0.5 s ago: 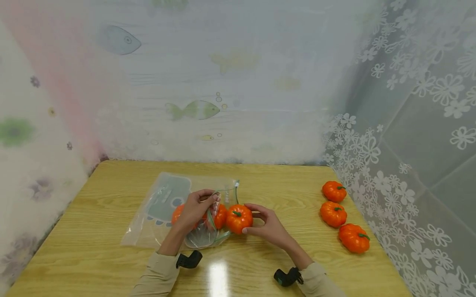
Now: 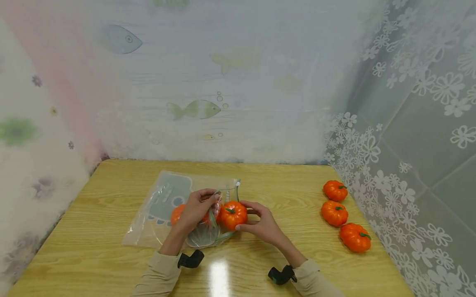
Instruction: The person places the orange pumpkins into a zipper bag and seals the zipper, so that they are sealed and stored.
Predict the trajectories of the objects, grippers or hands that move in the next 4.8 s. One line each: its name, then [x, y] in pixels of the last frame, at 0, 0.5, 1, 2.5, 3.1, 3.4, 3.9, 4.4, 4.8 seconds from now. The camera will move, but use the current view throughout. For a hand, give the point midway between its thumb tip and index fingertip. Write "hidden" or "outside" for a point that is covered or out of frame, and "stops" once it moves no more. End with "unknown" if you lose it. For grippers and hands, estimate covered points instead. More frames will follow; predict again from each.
small orange pumpkin: [212, 214] [203, 211] [201, 209] [192, 202] stops
small orange pumpkin: [233, 215] [229, 214] [227, 212] [217, 212] stops
right hand: [236, 214] [228, 213] [226, 209] [217, 207] [235, 202] [249, 198] [271, 199] [290, 202] [308, 204]

